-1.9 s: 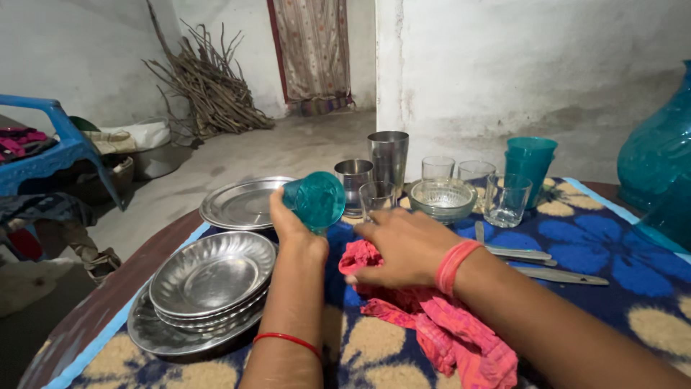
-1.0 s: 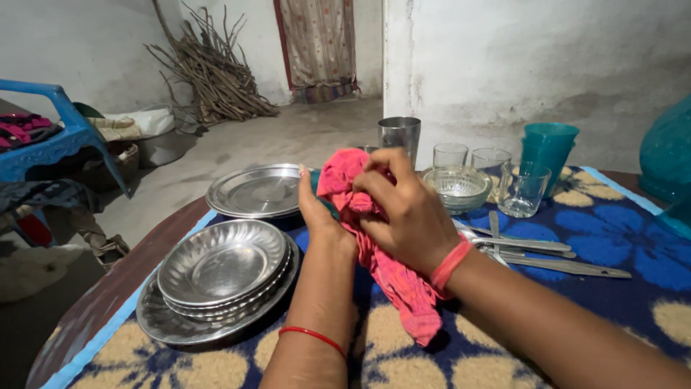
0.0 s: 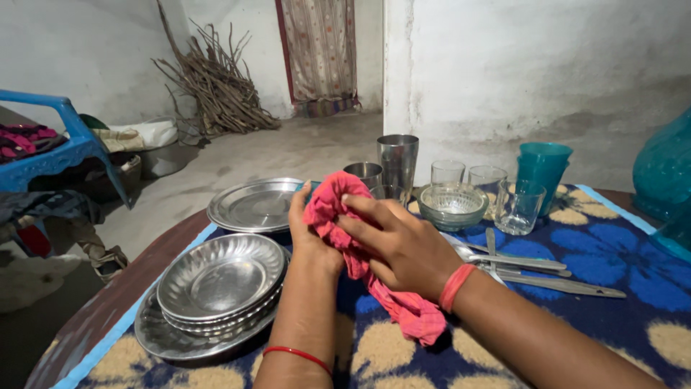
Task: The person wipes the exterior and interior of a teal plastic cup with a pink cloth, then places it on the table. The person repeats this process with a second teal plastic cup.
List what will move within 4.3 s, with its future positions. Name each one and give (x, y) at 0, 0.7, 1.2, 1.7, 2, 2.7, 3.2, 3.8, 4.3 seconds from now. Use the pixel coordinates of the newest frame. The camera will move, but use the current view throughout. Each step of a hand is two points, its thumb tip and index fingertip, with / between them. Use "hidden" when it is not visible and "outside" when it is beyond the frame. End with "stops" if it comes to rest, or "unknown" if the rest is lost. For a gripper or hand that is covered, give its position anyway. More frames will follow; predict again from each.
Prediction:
teal plastic cup: (309, 191) (314, 189) (340, 197) (334, 196) (329, 195) (358, 193) (358, 195) (351, 202) (342, 207)
pink cloth: (362, 254) (368, 255) (393, 289) (391, 259) (384, 247) (410, 270) (402, 264) (409, 285) (415, 291)
left hand: (305, 184)/(339, 182) (319, 172)/(351, 183) (342, 180)/(335, 182) (322, 167)/(313, 181) (309, 170)/(333, 176) (357, 175)/(366, 185) (365, 179)/(364, 187) (338, 173)/(348, 187) (332, 183)/(344, 196)
right hand: (365, 255)/(341, 217) (368, 255)/(350, 214) (366, 251)/(359, 215) (360, 259)/(377, 172) (380, 242)/(374, 198) (394, 238)/(385, 212) (385, 227)/(378, 218) (384, 242)/(380, 232) (383, 252)/(373, 238)

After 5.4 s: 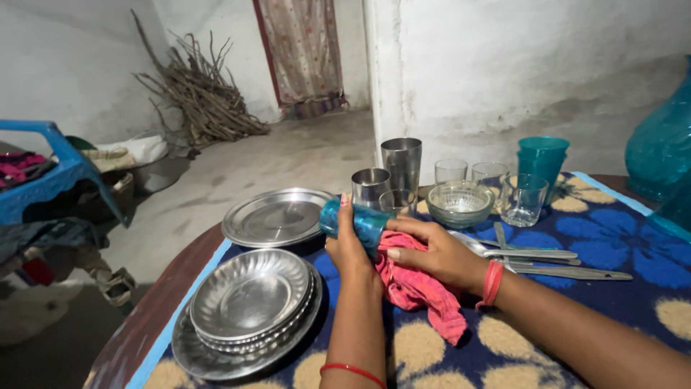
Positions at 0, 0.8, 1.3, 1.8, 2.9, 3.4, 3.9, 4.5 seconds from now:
teal plastic cup: (357, 226) (351, 212) (357, 224) (354, 230) (339, 230) (354, 235) (355, 244) (374, 249)
pink cloth: (419, 286) (418, 264) (420, 294) (409, 297) (451, 284) (440, 237) (420, 254) (433, 274)
left hand: (343, 198)/(352, 202) (308, 203)/(329, 206) (319, 203)/(345, 213) (317, 206)/(333, 218) (301, 207)/(327, 211) (309, 209)/(337, 212) (318, 209)/(347, 210) (338, 201)/(358, 208)
right hand: (392, 253)/(383, 229) (395, 224)/(379, 210) (397, 258)/(378, 245) (396, 273)/(377, 248) (410, 261)/(393, 222) (420, 221)/(372, 159) (400, 246)/(364, 196) (399, 232)/(377, 206)

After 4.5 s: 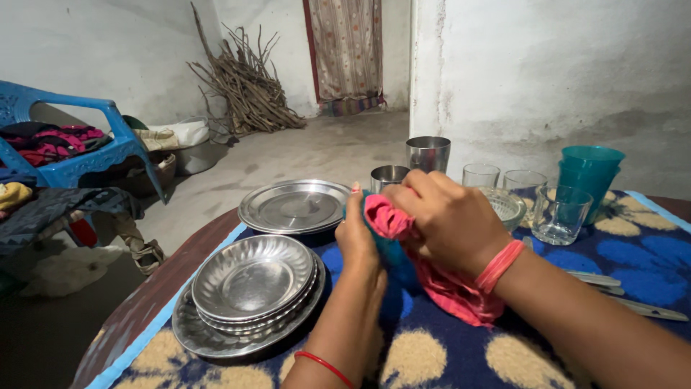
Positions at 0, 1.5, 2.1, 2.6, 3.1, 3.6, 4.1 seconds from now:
teal plastic cup: (387, 243) (386, 224) (388, 222) (386, 220) (387, 226) (388, 225) (381, 222)
pink cloth: (443, 276) (447, 287) (442, 282) (448, 286) (451, 292) (439, 291) (446, 292)
left hand: (354, 189)/(375, 199) (375, 185)/(387, 206) (359, 184)/(380, 190) (351, 178)/(380, 198) (360, 184)/(380, 201) (346, 186)/(371, 194) (338, 189)/(365, 191)
right hand: (412, 227)/(391, 196) (433, 240)/(420, 209) (416, 226)/(419, 202) (434, 223)/(434, 186) (429, 240)/(429, 205) (416, 233)/(406, 212) (419, 233)/(431, 187)

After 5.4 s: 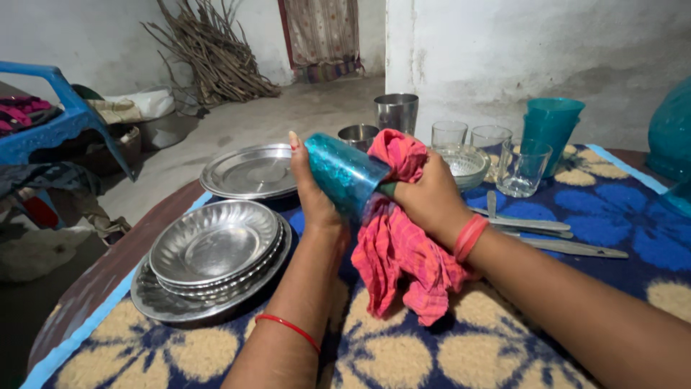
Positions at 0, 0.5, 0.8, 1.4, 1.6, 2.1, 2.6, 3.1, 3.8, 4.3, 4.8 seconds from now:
teal plastic cup: (345, 176) (350, 184) (350, 182) (339, 166) (336, 167) (373, 189) (374, 198) (357, 187) (388, 200) (384, 200) (381, 198)
pink cloth: (405, 238) (409, 242) (411, 242) (405, 253) (417, 244) (463, 217) (441, 246) (452, 251) (457, 248) (449, 253) (451, 246)
left hand: (291, 143)/(329, 145) (312, 142)/(340, 156) (300, 142)/(334, 152) (323, 130)/(310, 148) (318, 123)/(316, 145) (396, 204)/(374, 170) (397, 210)/(382, 170) (389, 199)/(366, 172) (404, 220)/(389, 178) (401, 218)/(387, 172) (399, 227)/(379, 173)
right hand: (379, 182)/(378, 160) (399, 193)/(393, 152) (379, 184)/(377, 166) (374, 205)/(364, 207) (380, 184)/(374, 170) (421, 165)/(411, 155) (376, 169)/(363, 160) (385, 205)/(380, 188) (390, 187)/(389, 175) (377, 187)/(383, 172) (392, 170)/(399, 168)

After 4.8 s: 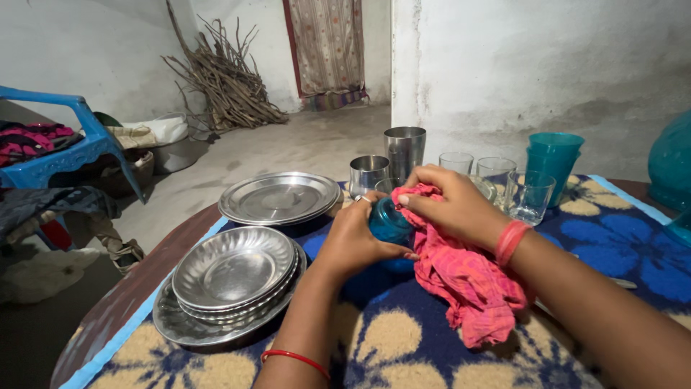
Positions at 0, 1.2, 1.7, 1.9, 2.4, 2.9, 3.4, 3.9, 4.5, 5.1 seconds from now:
teal plastic cup: (392, 227) (381, 221) (380, 223) (362, 209) (357, 225) (356, 240) (355, 257) (359, 242) stops
pink cloth: (462, 276) (457, 275) (459, 268) (456, 274) (421, 262) (417, 303) (403, 293) (410, 282) (402, 288) (410, 285)
left hand: (410, 256)/(390, 203) (398, 235)/(368, 193) (357, 205)/(344, 237) (335, 186)/(342, 195) (336, 197)/(336, 201) (322, 175)/(341, 218) (335, 174)/(343, 216) (339, 176)/(334, 218) (344, 174)/(339, 216) (325, 177)/(322, 221)
right hand: (403, 201)/(409, 199) (404, 225)/(399, 189) (413, 220)/(407, 192) (405, 230)/(406, 194) (381, 206)/(386, 168) (357, 263)/(346, 217) (368, 228)/(368, 201) (382, 209)/(371, 206) (372, 222)/(375, 207) (382, 211)/(396, 186)

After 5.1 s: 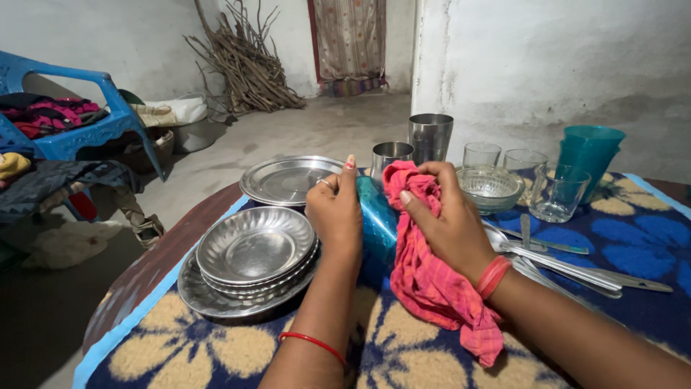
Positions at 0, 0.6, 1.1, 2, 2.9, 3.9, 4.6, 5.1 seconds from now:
teal plastic cup: (377, 227) (378, 239) (388, 221) (388, 221) (376, 229) (342, 207) (392, 210) (405, 217)
pink cloth: (432, 272) (429, 284) (443, 275) (446, 275) (425, 285) (420, 274) (448, 263) (447, 263)
left hand: (350, 160)/(345, 204) (369, 155)/(358, 202) (365, 156)/(357, 201) (360, 158)/(370, 193) (356, 162)/(361, 201) (310, 168)/(327, 192) (359, 161)/(351, 169) (389, 184)/(388, 207)
right hand: (408, 197)/(422, 172) (389, 224)/(395, 186) (412, 194)/(396, 192) (418, 200)/(399, 206) (393, 219)/(397, 185) (385, 252)/(376, 209) (421, 194)/(419, 179) (423, 196)/(422, 183)

